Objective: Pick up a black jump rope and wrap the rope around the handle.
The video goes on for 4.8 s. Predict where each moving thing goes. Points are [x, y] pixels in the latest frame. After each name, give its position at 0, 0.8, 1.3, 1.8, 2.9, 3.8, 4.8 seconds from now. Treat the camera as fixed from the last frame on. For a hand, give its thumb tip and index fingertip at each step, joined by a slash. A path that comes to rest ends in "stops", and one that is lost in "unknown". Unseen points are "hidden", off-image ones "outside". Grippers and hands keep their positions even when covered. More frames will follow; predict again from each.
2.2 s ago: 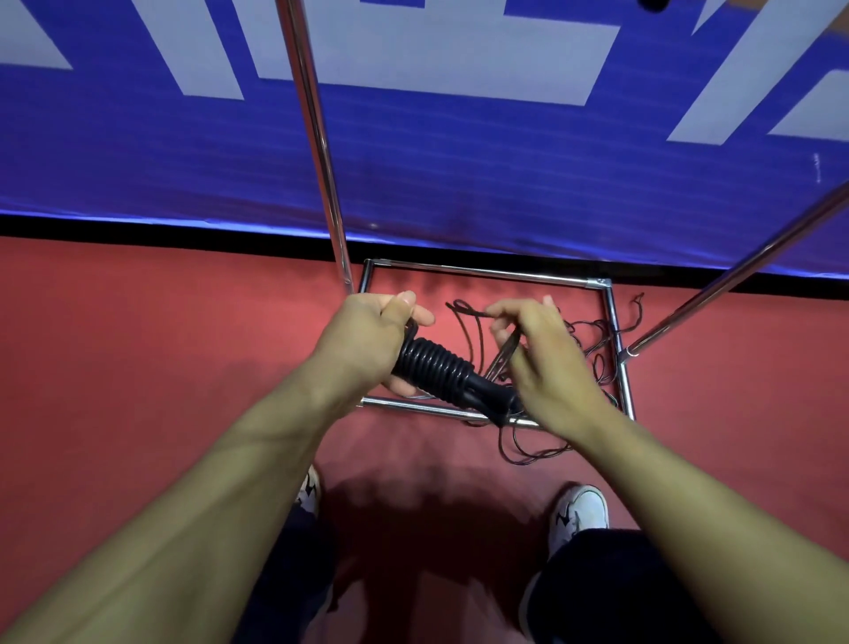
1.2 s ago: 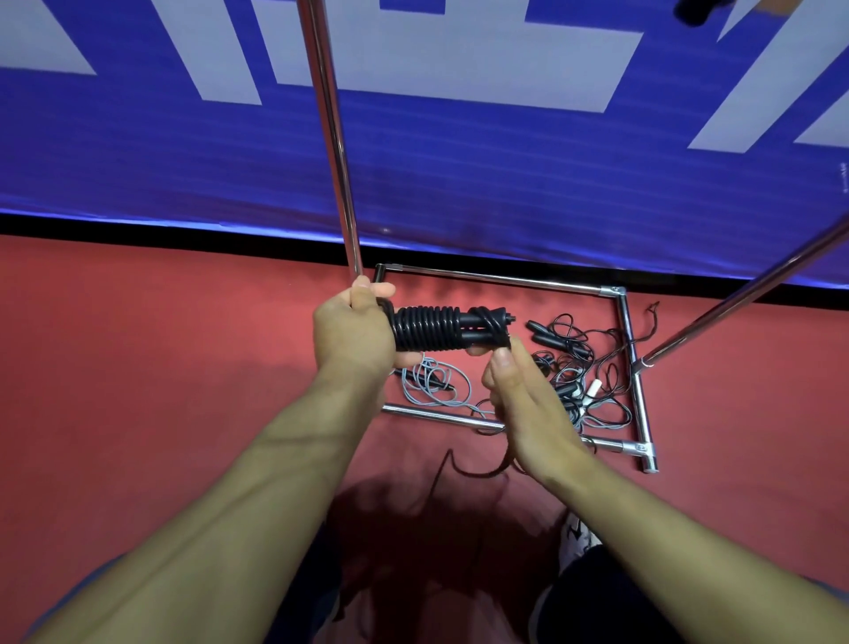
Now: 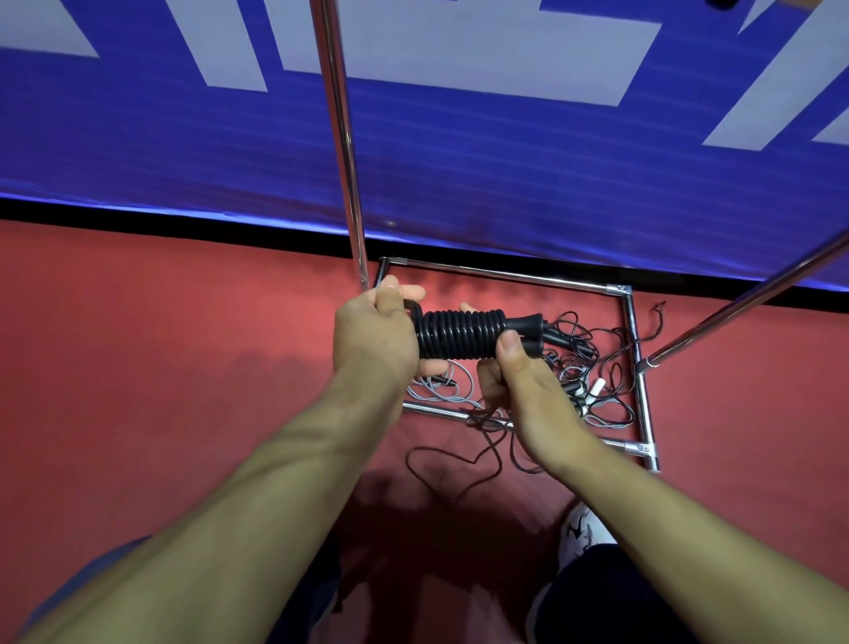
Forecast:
black jump rope: [471, 335] [475, 375] [443, 319] [455, 310] [484, 324] [464, 358] [453, 335]
left hand: [387, 274]/[424, 295] [416, 278]/[437, 311] [351, 262]/[390, 276] [357, 266]/[395, 278] [386, 261]/[428, 274] [396, 260]/[422, 291] [361, 267]/[394, 282]
right hand: [503, 331]/[500, 398] [505, 346]/[513, 318] [494, 356]/[492, 332] [509, 331]/[476, 355] [522, 304]/[463, 356] [525, 351]/[531, 346] [485, 341]/[504, 363]

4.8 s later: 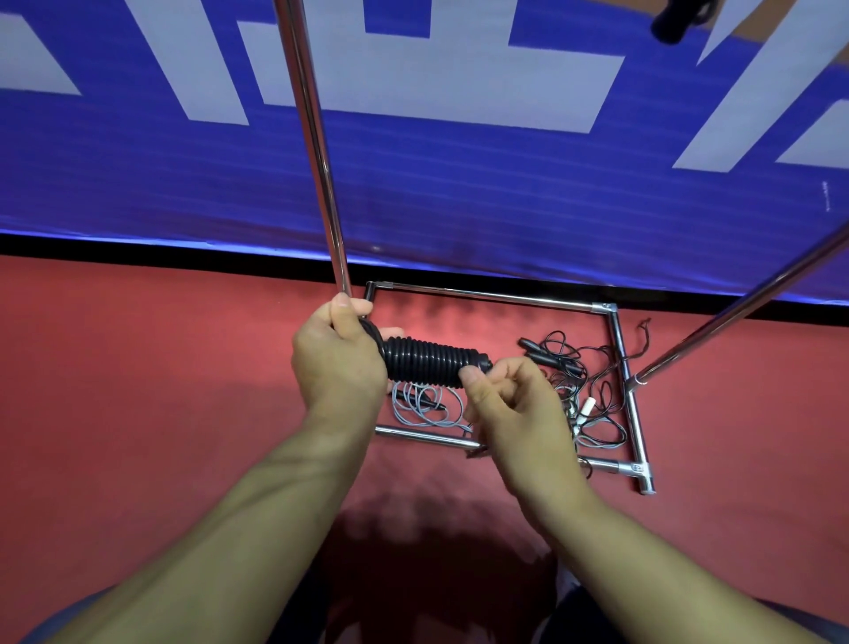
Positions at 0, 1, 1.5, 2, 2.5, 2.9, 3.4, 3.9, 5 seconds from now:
black jump rope: [431, 363] [459, 359] [436, 355] [442, 433] [426, 375] [423, 353] [418, 355] [446, 444] [422, 359]
left hand: [336, 296]/[370, 310] [363, 302]/[401, 319] [342, 296]/[378, 306] [395, 321]/[416, 354] [351, 292]/[386, 306] [323, 291]/[359, 296] [316, 299]/[352, 303] [416, 317]/[434, 351] [326, 299]/[360, 310]
right hand: [464, 368]/[483, 389] [509, 341]/[493, 401] [446, 400]/[434, 397] [485, 365]/[502, 362] [453, 433]/[462, 422] [433, 411]/[448, 418] [438, 417]/[438, 425] [477, 398]/[469, 391] [428, 429]/[414, 399]

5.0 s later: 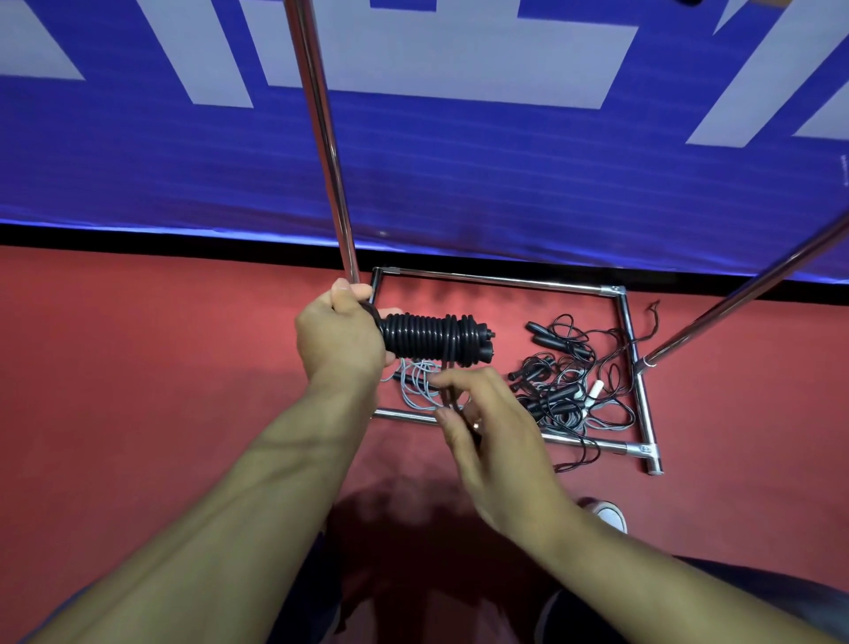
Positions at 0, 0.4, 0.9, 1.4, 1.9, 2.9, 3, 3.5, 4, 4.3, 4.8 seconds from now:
black jump rope: [434, 339] [448, 339] [470, 413] [456, 447] [468, 415] [442, 381] [453, 388] [489, 389] [494, 394] [489, 395] [482, 391]
left hand: [338, 280]/[371, 291] [354, 279]/[386, 288] [425, 296]/[447, 324] [443, 329]/[451, 360] [432, 305]/[445, 329] [431, 322]/[439, 345] [429, 320]/[436, 347] [443, 291]/[451, 306] [454, 286]/[463, 303] [460, 284]/[455, 332] [457, 297]/[467, 314]
right hand: [441, 407]/[427, 377] [436, 401]/[440, 417] [484, 403]/[483, 388] [468, 428]/[496, 421] [484, 359]/[489, 378] [459, 388]/[450, 376] [467, 373]/[450, 366] [508, 308]/[492, 290] [493, 342]/[482, 327] [486, 344]/[465, 333] [483, 340]/[462, 328]

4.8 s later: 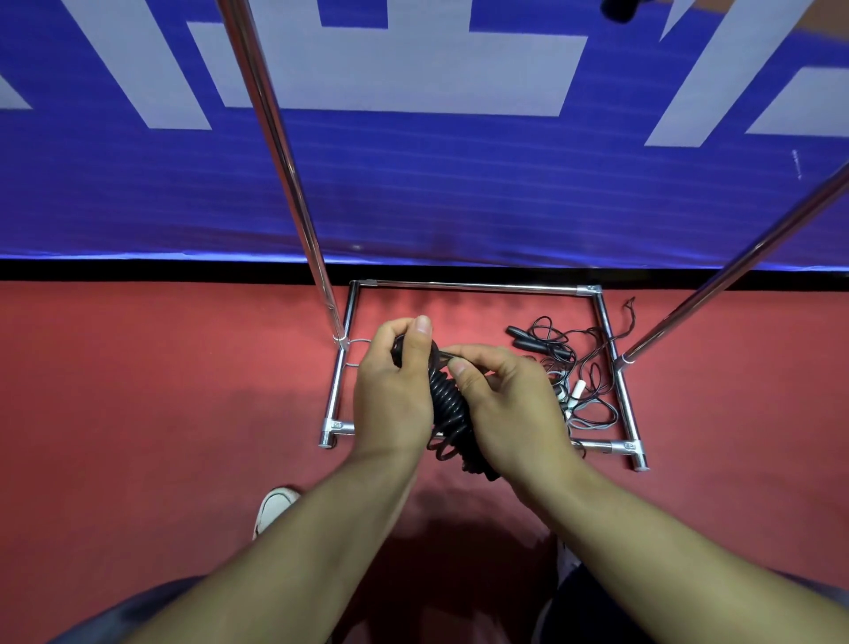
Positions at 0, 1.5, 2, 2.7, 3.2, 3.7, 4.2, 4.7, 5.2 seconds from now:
black jump rope: [451, 409] [436, 368] [413, 389] [436, 443] [422, 429] [422, 392] [429, 366] [452, 394] [568, 291]
left hand: [421, 315]/[432, 331] [471, 369]/[459, 354] [437, 368]/[446, 358] [472, 352]/[482, 348] [433, 327]/[441, 351] [396, 307]/[398, 310] [397, 305]/[409, 323] [455, 329]/[465, 301] outside
right hand: [448, 357]/[427, 346] [457, 355]/[467, 386] [481, 337]/[473, 354] [543, 293]/[543, 306] [555, 288]/[555, 292] [455, 336]/[436, 357] [418, 404]/[444, 369] [492, 290]/[491, 261] unknown

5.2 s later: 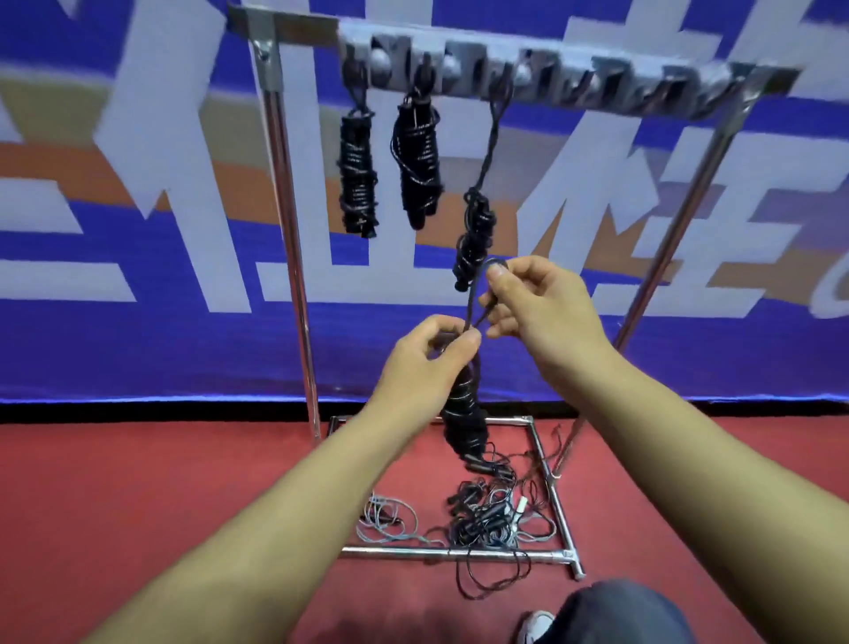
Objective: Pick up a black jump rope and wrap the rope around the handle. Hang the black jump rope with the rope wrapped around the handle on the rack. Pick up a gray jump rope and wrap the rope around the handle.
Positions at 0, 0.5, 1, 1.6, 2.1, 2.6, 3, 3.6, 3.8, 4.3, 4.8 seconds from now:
black jump rope: [463, 401] [529, 256] [535, 239] [548, 248] stops
gray jump rope with black handles: [383, 518] [383, 518] [383, 518] [383, 518] [383, 518] [343, 466] [340, 469] [322, 393] [321, 399] [372, 412] [376, 367]
left hand: [482, 331]/[478, 336] [566, 119]/[559, 137] [552, 131]/[563, 149] [439, 398]/[451, 402] [339, 486]/[342, 492] [318, 524]/[321, 519] [324, 524]/[327, 522] [359, 444]/[366, 445] [375, 418]/[389, 416] [421, 455]/[412, 454] [377, 407]/[379, 406]
right hand: [490, 269]/[490, 283] [583, 79]/[579, 95] [597, 93]/[591, 99] [460, 389]/[458, 400] [385, 479]/[387, 489] [360, 515]/[379, 495] [377, 504]/[376, 498] [377, 459]/[377, 443] [388, 456]/[386, 442] [395, 507]/[395, 482] [427, 437]/[434, 417]

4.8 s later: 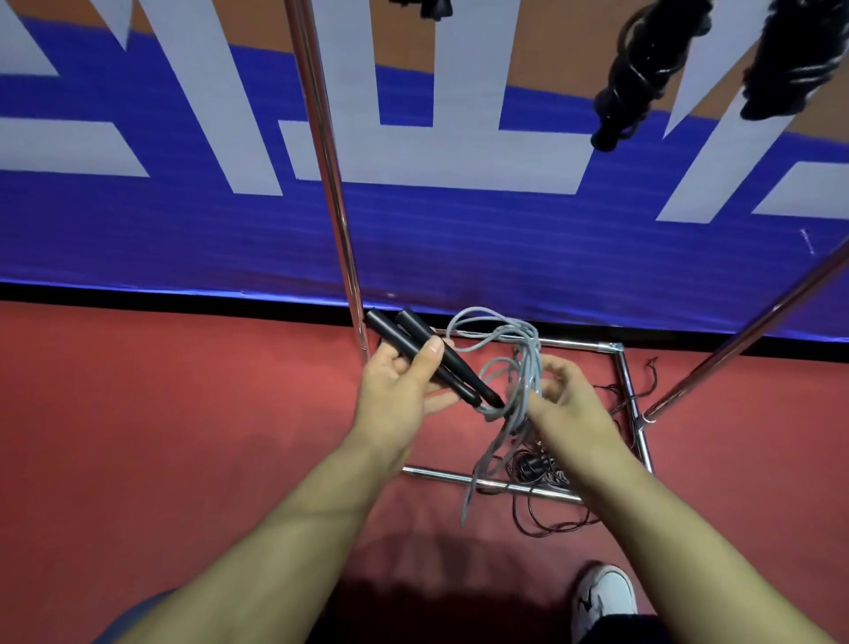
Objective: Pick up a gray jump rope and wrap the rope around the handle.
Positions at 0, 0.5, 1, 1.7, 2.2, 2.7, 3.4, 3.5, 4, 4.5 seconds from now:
gray jump rope with black handles: [464, 372] [440, 359] [442, 369] [448, 372] [440, 365] [450, 372] [455, 375] [451, 370] [429, 415] [407, 422]
left hand: [437, 343]/[439, 343] [413, 319]/[422, 324] [414, 329]/[429, 326] [440, 346]/[439, 335] [438, 330]/[442, 330] [422, 336]/[458, 365] [457, 373]/[471, 378] [455, 365]/[476, 369] [449, 354]/[471, 355] [413, 333]/[428, 338]
right hand: [507, 391]/[518, 362] [536, 386]/[530, 359] [460, 424]/[480, 358] [495, 405]/[483, 388] [520, 376]/[519, 327] [504, 382]/[488, 384] [515, 415]/[495, 394] [542, 418]/[516, 390] [463, 420]/[480, 364] [496, 417]/[486, 410]

